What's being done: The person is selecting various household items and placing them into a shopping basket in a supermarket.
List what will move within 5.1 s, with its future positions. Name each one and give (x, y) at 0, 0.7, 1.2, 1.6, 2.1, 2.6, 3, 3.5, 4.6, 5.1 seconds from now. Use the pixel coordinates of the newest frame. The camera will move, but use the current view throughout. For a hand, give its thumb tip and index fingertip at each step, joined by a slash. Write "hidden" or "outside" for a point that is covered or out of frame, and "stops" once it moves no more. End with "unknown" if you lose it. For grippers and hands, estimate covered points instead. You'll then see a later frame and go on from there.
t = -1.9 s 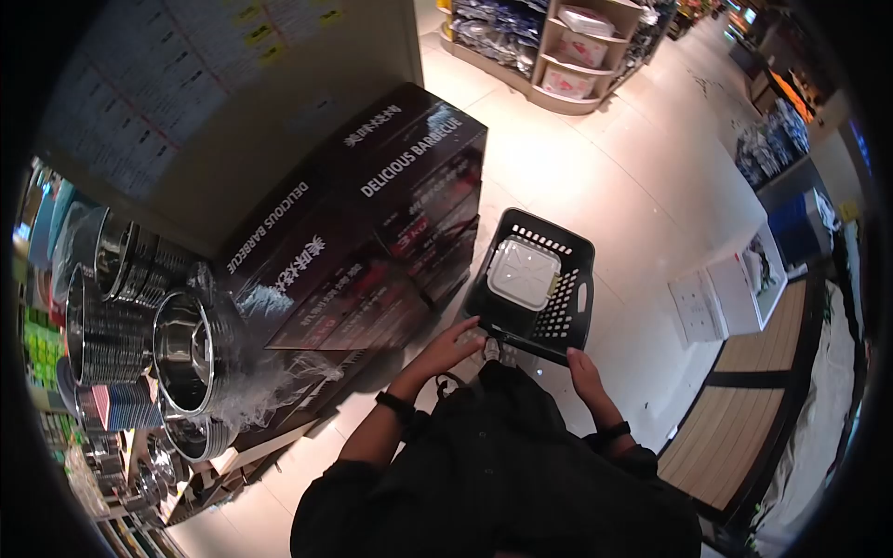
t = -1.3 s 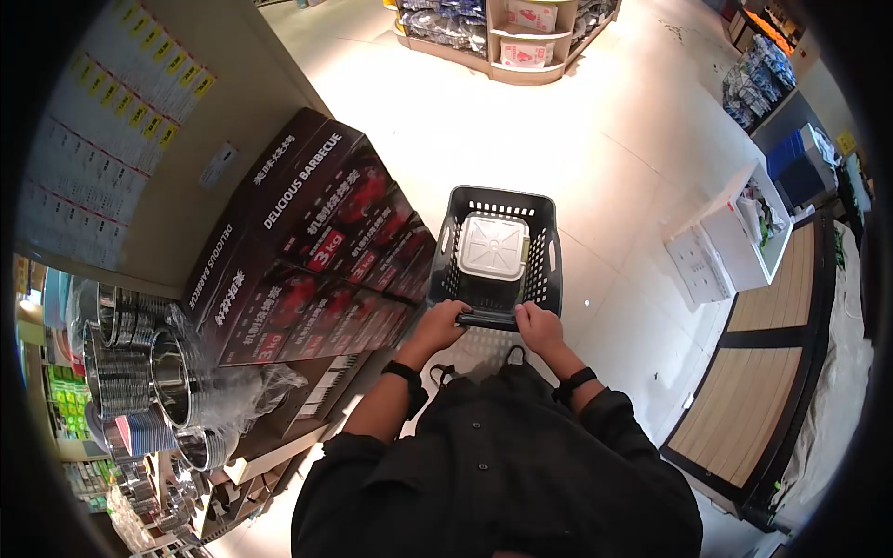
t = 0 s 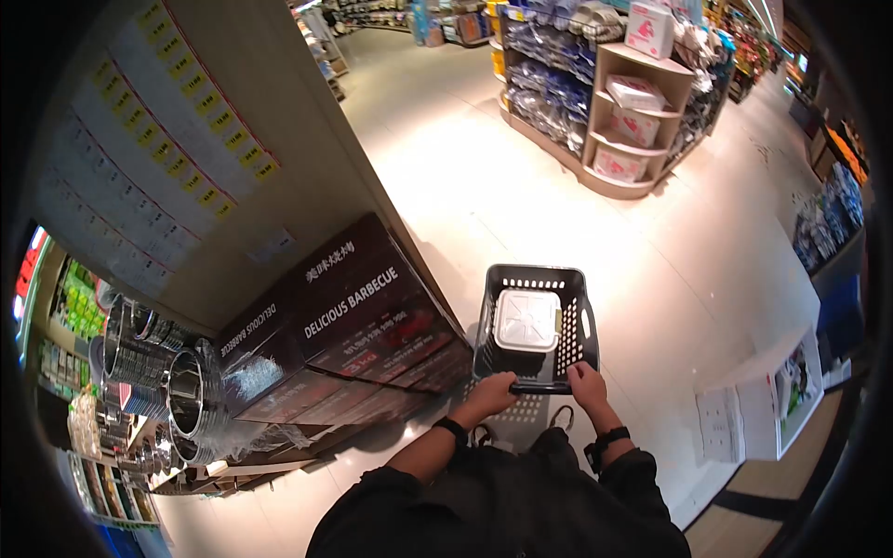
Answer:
black wheeled shopping basket: (536, 325) (552, 284) (533, 265) (516, 242) (507, 220) (498, 209) (483, 203) (465, 191) (449, 175) (458, 185)
left hand: (518, 391)/(513, 382) (530, 351)/(525, 344) (537, 326)/(529, 321) (530, 296)/(523, 294) (509, 272)/(503, 268) (503, 259)/(495, 256) (496, 245)/(490, 243) (484, 224)/(480, 227) (460, 210)/(455, 211) (473, 220)/(467, 220)
right hand: (570, 364)/(572, 367) (578, 311)/(582, 319) (573, 284)/(579, 291) (561, 253)/(567, 261) (536, 232)/(542, 240) (527, 216)/(533, 224) (519, 203)/(526, 211) (504, 189)/(511, 195) (475, 177)/(485, 186) (487, 190)/(498, 200)

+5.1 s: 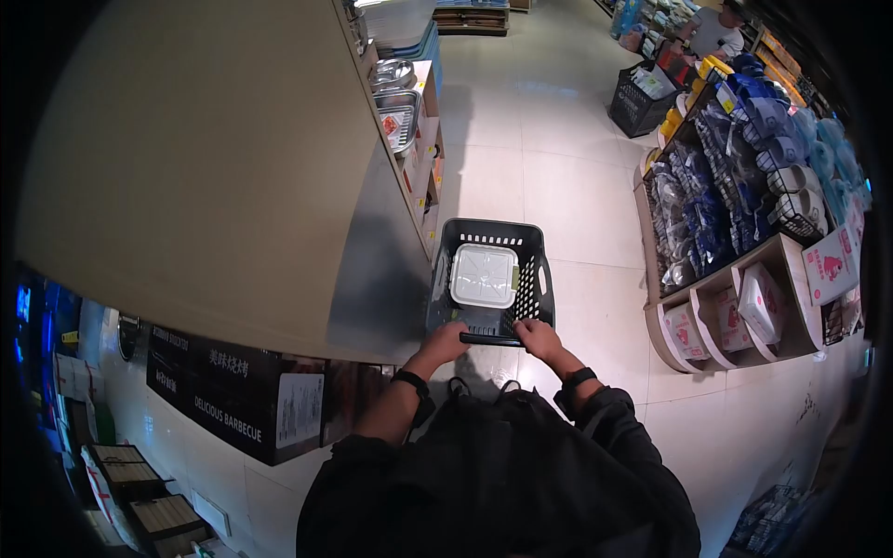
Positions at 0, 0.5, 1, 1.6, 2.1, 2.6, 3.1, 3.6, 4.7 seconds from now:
black wheeled shopping basket: (493, 279) (492, 335) (481, 395) (485, 456) (492, 506) (495, 529) (499, 522) (482, 531) (366, 518)
left hand: (470, 341)/(464, 334) (457, 401)/(451, 394) (457, 451)/(454, 445) (471, 510)/(466, 504) (515, 549)/(507, 546) (554, 557)/(545, 554) (563, 552)/(554, 548) (549, 541)/(539, 541) (431, 534)/(420, 529)
right hand: (515, 319)/(520, 330) (500, 388)/(506, 393) (501, 440)/(509, 443) (509, 498)/(518, 491) (540, 536)/(548, 528) (563, 538)/(571, 528) (564, 534)/(566, 523) (532, 525)/(536, 517) (398, 507)/(403, 499)

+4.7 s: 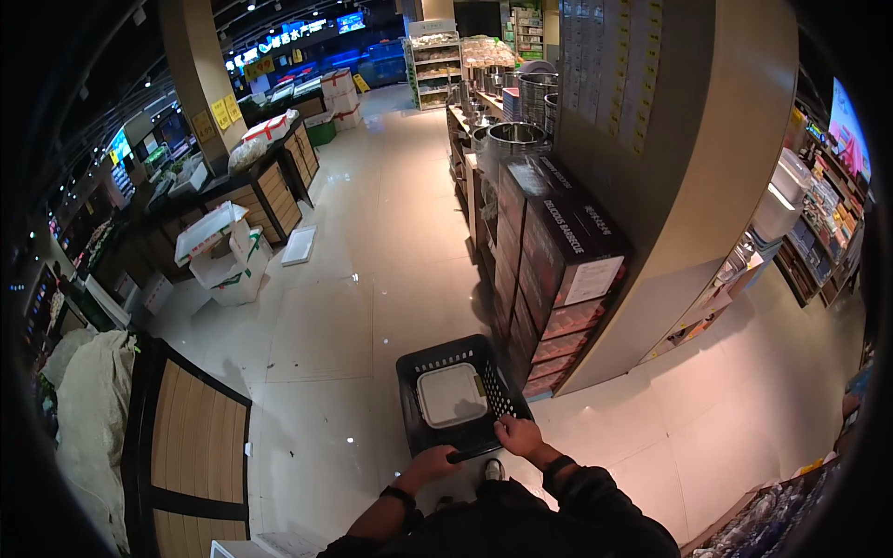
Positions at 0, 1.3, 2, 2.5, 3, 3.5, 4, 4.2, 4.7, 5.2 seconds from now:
black wheeled shopping basket: (459, 396) (431, 332) (426, 288) (423, 264) (426, 243) (427, 226) (427, 209) (426, 206) (426, 195) (424, 198)
left hand: (463, 463)/(456, 451) (408, 360)/(409, 355) (402, 299)/(404, 295) (396, 262)/(397, 261) (397, 232)/(399, 232) (403, 213)/(404, 213) (405, 195)/(406, 194) (406, 191)/(406, 190) (408, 178)/(408, 178) (421, 165)/(422, 159)
right hand: (497, 421)/(501, 423) (447, 326)/(452, 332) (438, 267)/(442, 274) (430, 238)/(434, 244) (429, 215)/(433, 220) (432, 193)/(434, 199) (432, 176)/(434, 181) (432, 171)/(434, 176) (431, 161)/(434, 166) (462, 144)/(465, 148)

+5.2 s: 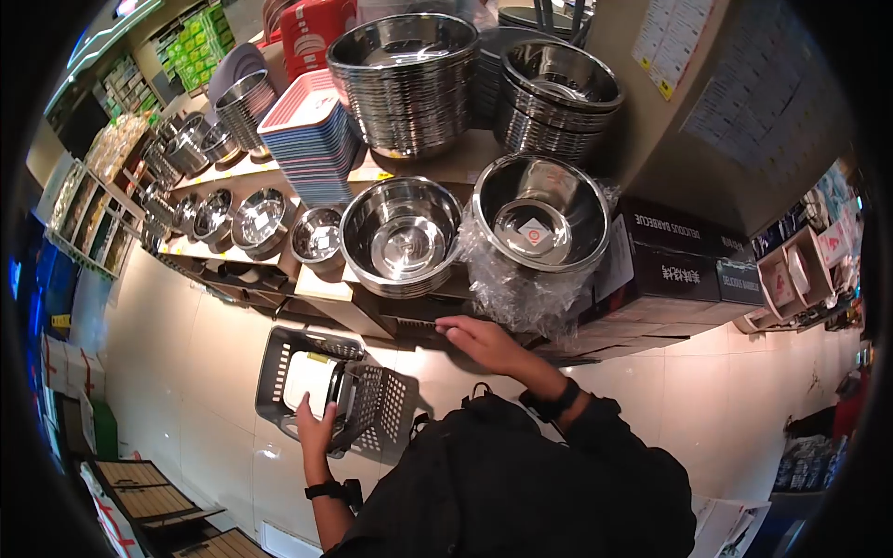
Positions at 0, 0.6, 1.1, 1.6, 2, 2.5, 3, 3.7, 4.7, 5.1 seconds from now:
black wheeled shopping basket: (324, 391) (306, 377) (306, 377) (306, 377) (306, 377) (306, 377) (306, 377) (285, 375) (247, 354) (265, 380)
left hand: (332, 403)/(304, 390) (456, 190)/(468, 187) (470, 187)/(474, 181) (294, 239)/(309, 230) (332, 226)/(354, 221) (336, 227)/(356, 223) (318, 362)/(302, 351) (304, 408)/(297, 412) (252, 340)/(239, 332) (290, 243)/(298, 249)
right hand: (450, 329)/(440, 321) (620, 227)/(613, 212) (625, 226)/(610, 211) (536, 318)/(511, 309) (456, 258)/(467, 255) (462, 254)/(457, 248) (389, 334)/(389, 320) (309, 367)/(296, 357) (311, 264)/(327, 246) (330, 238)/(353, 227)

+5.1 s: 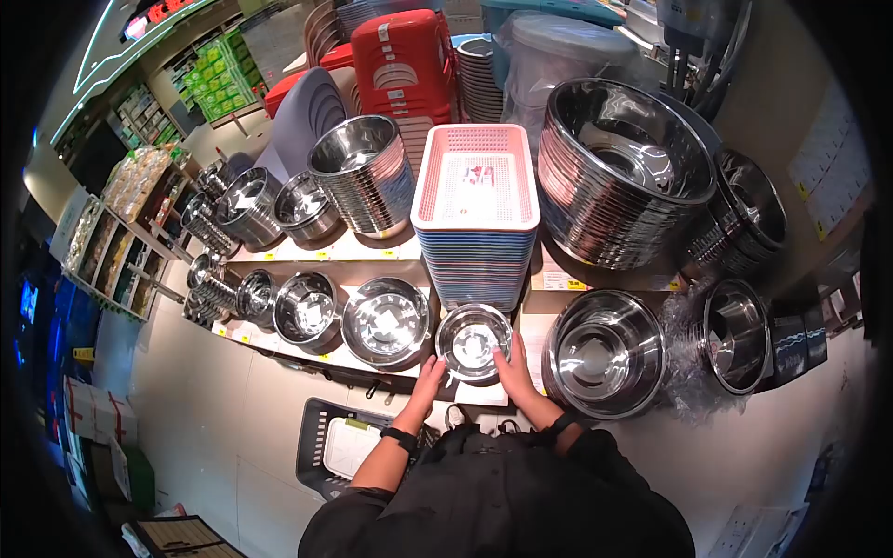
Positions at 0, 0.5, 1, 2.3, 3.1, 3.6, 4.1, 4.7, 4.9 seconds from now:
black wheeled shopping basket: (346, 446) (346, 446) (346, 446) (346, 446) (346, 446) (346, 446) (346, 446) (303, 461) (307, 456)
pink perforated plastic basket: (476, 177) (476, 177) (476, 177) (478, 177) (373, 250) (335, 464) (310, 462) (336, 454) (340, 451)
left hand: (438, 354)/(436, 352) (449, 335)/(458, 336) (449, 335)/(454, 336) (436, 206)/(416, 185) (347, 341)/(336, 312) (355, 508)/(349, 495) (363, 526)/(355, 511) (393, 515)/(390, 503) (394, 517)/(389, 503)
right hand: (493, 348)/(513, 330) (496, 325)/(510, 319) (495, 326)/(509, 319) unknown

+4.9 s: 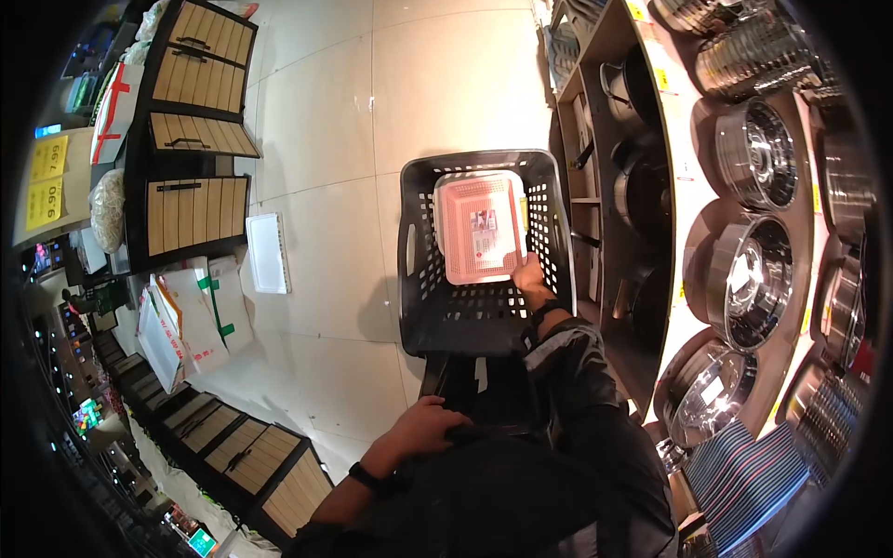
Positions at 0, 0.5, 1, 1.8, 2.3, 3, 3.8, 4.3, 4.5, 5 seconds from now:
black wheeled shopping basket: (486, 252) (484, 247) (485, 229) (472, 132) (481, 90) (476, 62) (490, 87) stops
pink perforated plastic basket: (483, 227) (481, 221) (477, 64) stops
left hand: (452, 440)/(468, 422) (450, 438)/(468, 421) (447, 399)/(455, 381) (436, 261)/(434, 247) (447, 192)/(440, 177) (438, 135)/(435, 130) (687, 338)/(686, 314) (717, 363)/(710, 349) (726, 373)/(717, 347) (722, 371)/(714, 348)
right hand: (518, 251)/(524, 253) (515, 253)/(527, 250) (488, 275)/(487, 246) (465, 271)/(501, 242) (478, 190)/(512, 166) (489, 110)/(535, 80) (680, 475)/(686, 471) (726, 432)/(722, 420) (729, 427)/(728, 411) (729, 436)/(728, 417)

